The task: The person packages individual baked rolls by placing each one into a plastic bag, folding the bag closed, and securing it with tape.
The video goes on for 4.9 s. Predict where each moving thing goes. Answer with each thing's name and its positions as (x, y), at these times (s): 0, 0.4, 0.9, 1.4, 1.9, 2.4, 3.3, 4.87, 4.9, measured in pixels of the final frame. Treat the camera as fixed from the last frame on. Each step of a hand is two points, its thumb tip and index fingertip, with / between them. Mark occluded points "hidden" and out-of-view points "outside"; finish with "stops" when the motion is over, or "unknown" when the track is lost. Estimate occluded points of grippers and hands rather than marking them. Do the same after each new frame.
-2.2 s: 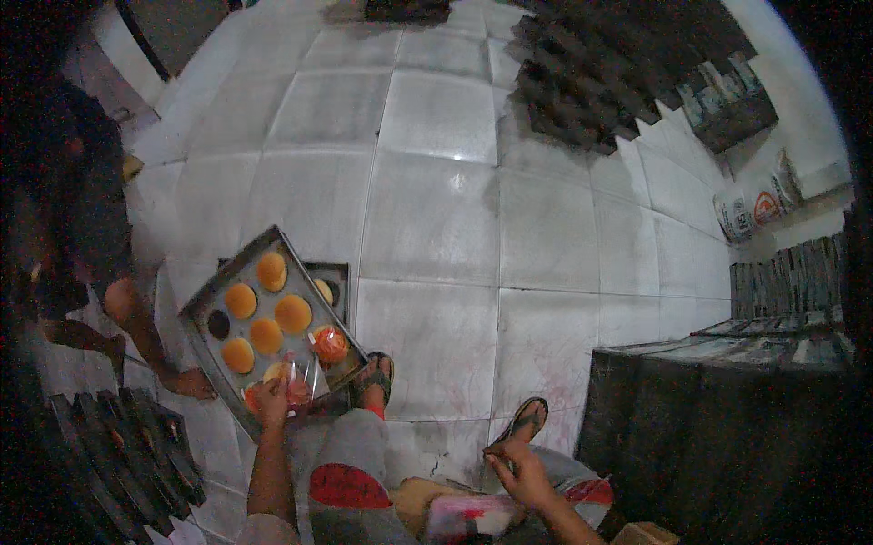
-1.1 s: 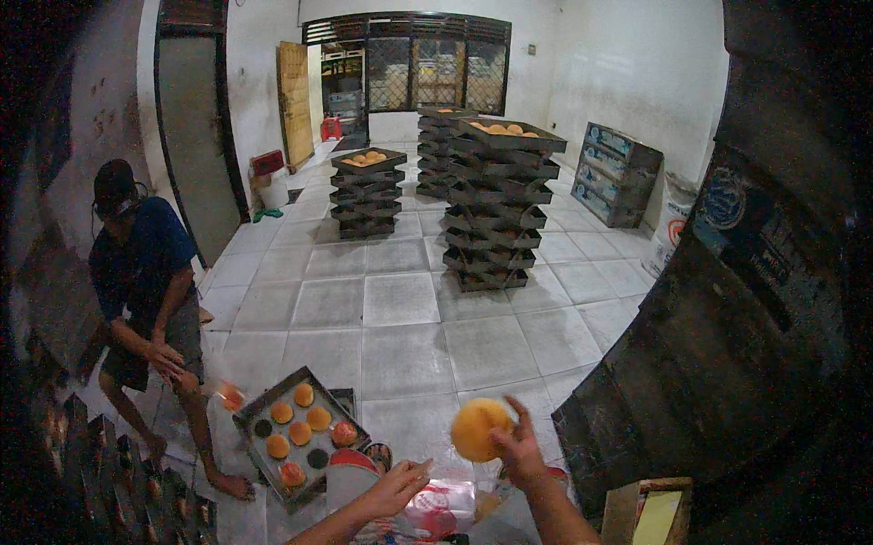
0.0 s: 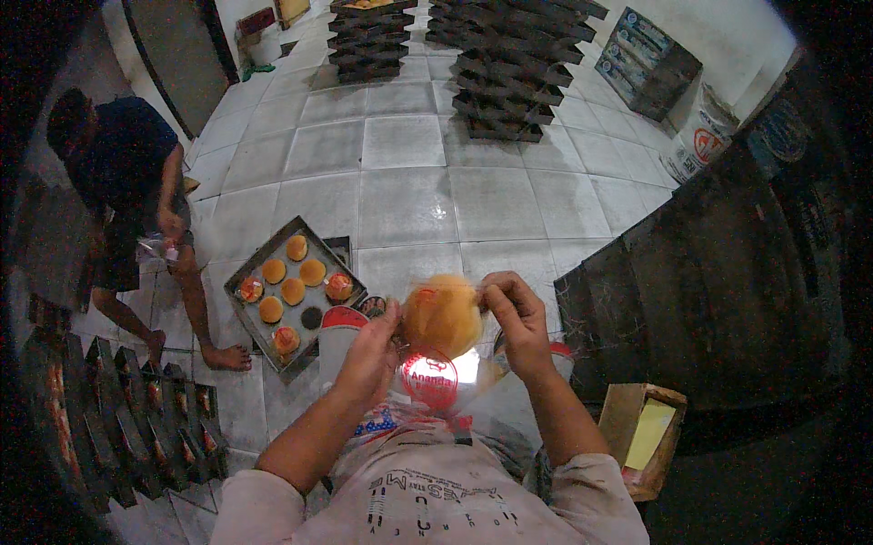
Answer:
golden baked roll: (442, 317) (434, 305) (426, 313) (426, 368) (429, 375) (432, 382) (436, 381) (424, 384) (423, 384)
clear plastic bag with red logo: (434, 357) (434, 314) (432, 309) (435, 353) (449, 361) (440, 375) (442, 376) (430, 379) (429, 379)
left hand: (395, 306)/(420, 306) (400, 296)/(408, 274) (399, 303)/(410, 294) (430, 337)/(432, 335) (444, 352)/(438, 343) (434, 358)/(428, 355) (435, 363)/(433, 356) (423, 362)/(420, 357) (422, 363)/(420, 357)
right hand: (488, 295)/(481, 297) (483, 297)/(483, 289) (481, 280)/(486, 279) (466, 299)/(460, 295) (450, 339)/(454, 330) (458, 350)/(459, 345) (447, 357)/(447, 350) (433, 357)/(433, 351) (431, 358)/(433, 354)

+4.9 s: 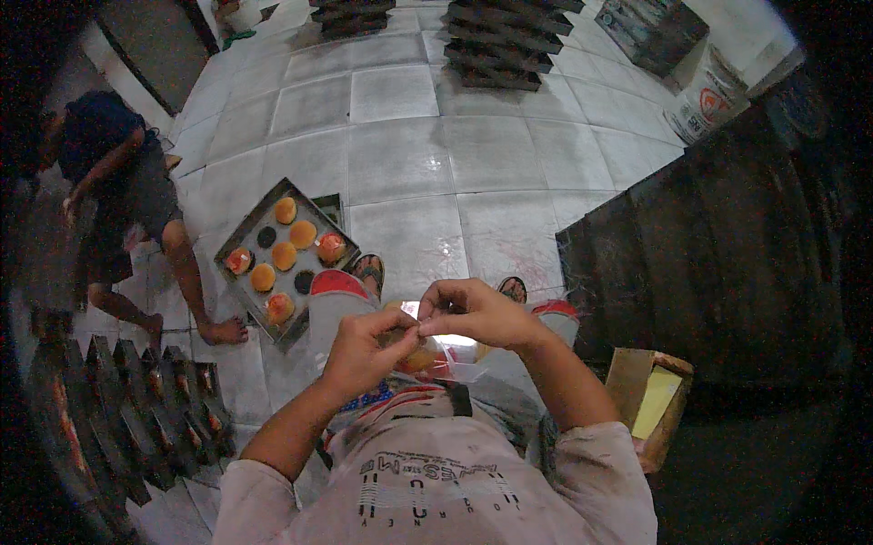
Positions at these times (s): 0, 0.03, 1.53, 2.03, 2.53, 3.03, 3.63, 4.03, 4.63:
golden baked roll: (417, 357) (417, 357) (417, 318) (422, 329) (402, 284) (399, 338) (406, 312) (389, 318) (376, 327)
clear plastic bag with red logo: (424, 352) (424, 352) (417, 314) (422, 326) (405, 281) (390, 327) (405, 300) (387, 307) (379, 327)
left hand: (415, 333)/(413, 327) (415, 334)/(413, 327) (399, 291)/(404, 284) (411, 312)/(411, 301) (366, 284)/(379, 278) (320, 225)/(371, 225) (341, 277)/(358, 271) (299, 284)/(323, 277) (324, 336)/(323, 338)
right hand: (426, 327)/(426, 320) (424, 329)/(427, 324) (426, 300)/(419, 280) (430, 311)/(417, 287) (545, 256)/(539, 247) (423, 320)/(407, 288) (433, 257)/(423, 252) (411, 255)/(407, 257) (398, 299)/(408, 305)

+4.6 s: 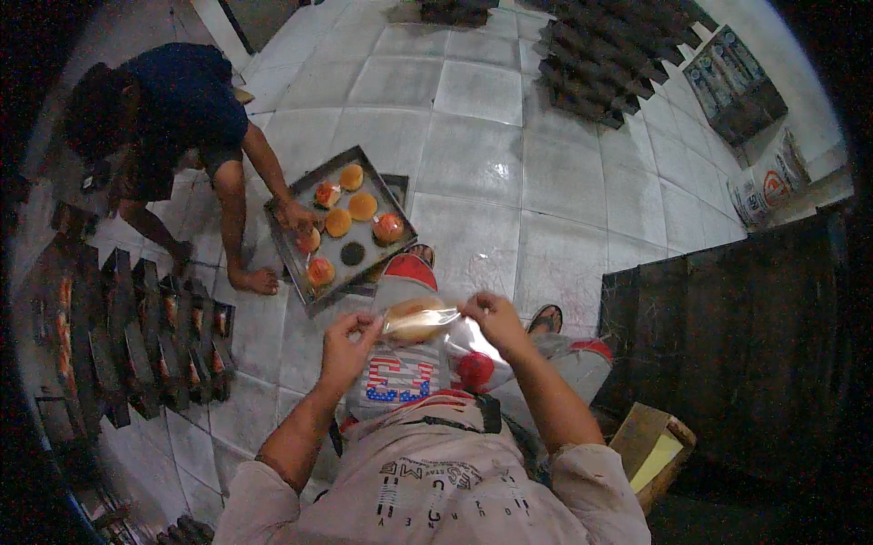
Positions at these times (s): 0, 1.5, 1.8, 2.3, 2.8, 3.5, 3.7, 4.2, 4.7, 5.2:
golden baked roll: (416, 320) (315, 240) (315, 240) (316, 259) (355, 245) stops
clear plastic bag with red logo: (419, 320) (315, 240) (315, 240) (316, 259) (355, 245) stops
golden baked roll: (362, 206) (362, 206) (362, 206) (362, 206) (362, 206) (342, 204) (322, 221) (375, 186) (528, 296) (561, 310)
golden baked roll: (337, 222) (337, 222) (337, 222) (337, 222) (337, 222) (317, 233) (305, 249) (325, 223) (335, 226) (335, 226)
clear plastic bag with red logo: hidden (501, 343) (401, 285) (325, 278) (363, 252) (320, 232) (304, 242) (314, 204) (313, 245) (420, 280)
left hand: (377, 322)/(374, 323) (494, 326)/(492, 314) (393, 271)/(391, 269) (322, 269)/(312, 269) (351, 244)/(353, 251) (311, 229)/(315, 232) (300, 240)/(304, 243) (290, 200)/(297, 199) (296, 245)/(294, 250) (398, 271)/(406, 268)
right hand: (459, 304)/(464, 312) (528, 339)/(526, 325) (521, 287)/(519, 289) (521, 322)/(522, 320) (508, 305)/(509, 305) (521, 317)/(523, 318) (518, 307)/(520, 307) (392, 202)/(389, 191) (537, 291)/(533, 277) (588, 312)/(578, 284)

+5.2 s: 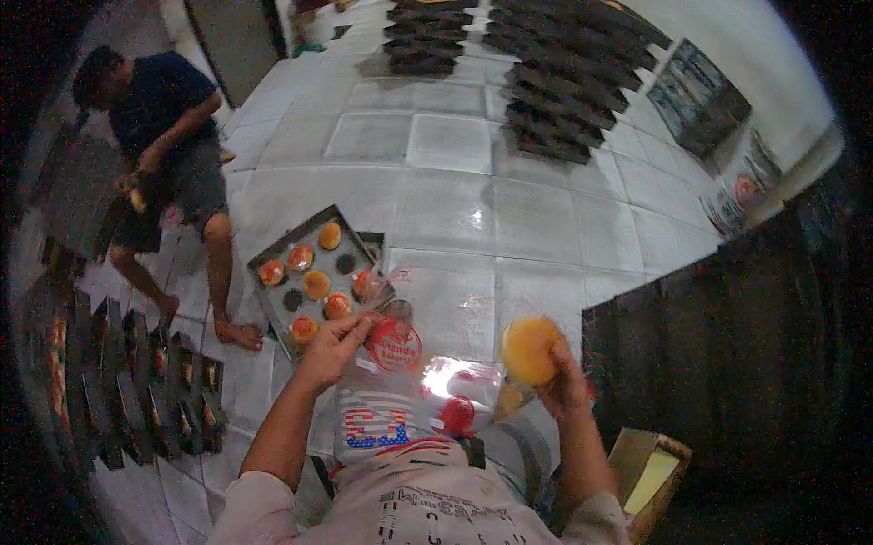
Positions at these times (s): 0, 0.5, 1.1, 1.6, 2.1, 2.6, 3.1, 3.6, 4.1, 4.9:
golden baked roll: (532, 350) (486, 327) (489, 330) (442, 373) (442, 392) (443, 399) (444, 406) (447, 384) (415, 361) (379, 263)
clear plastic bag with red logo: (393, 334) (463, 368) (483, 318) (446, 360) (450, 378) (451, 385) (445, 397) (446, 384) (413, 353) (382, 264)
left hand: (371, 327)/(380, 324) (467, 353)/(480, 341) (470, 335)/(482, 319) (450, 342)/(459, 339) (472, 375)/(470, 373) (483, 389)/(479, 379) (469, 386)/(466, 383) (459, 380)/(462, 377) (359, 330)/(376, 331) (378, 354)/(385, 356)
right hand: (556, 349)/(545, 323) (533, 356)/(536, 324) (535, 341)/(536, 328) (534, 326)/(529, 329) (504, 349)/(496, 339) (496, 367)/(499, 362) (491, 380)/(490, 375) (531, 383)/(528, 378) (449, 318)/(448, 312) (363, 296)/(366, 238)

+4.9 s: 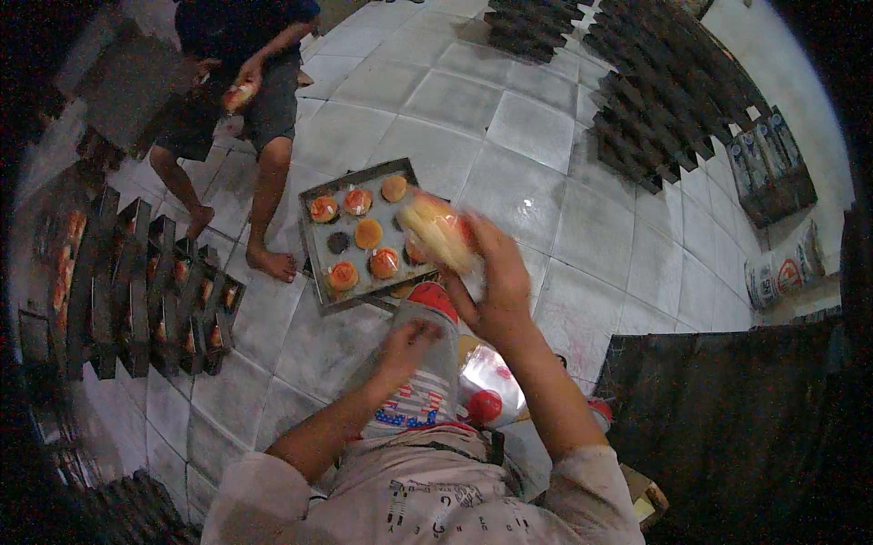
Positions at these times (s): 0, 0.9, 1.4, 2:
golden baked roll: (439, 232) (407, 193) stops
clear plastic bag with red logo: (439, 232) (407, 193) stops
clear plastic bag with red logo: hidden (519, 400) (422, 290) (416, 234)
left hand: (432, 333)/(436, 335) (519, 385)/(519, 376) (408, 271)/(406, 270) (408, 218)/(405, 217)
right hand: (448, 277)/(474, 220) (556, 397)/(561, 374) (480, 332)/(486, 315) (386, 371)/(377, 351)

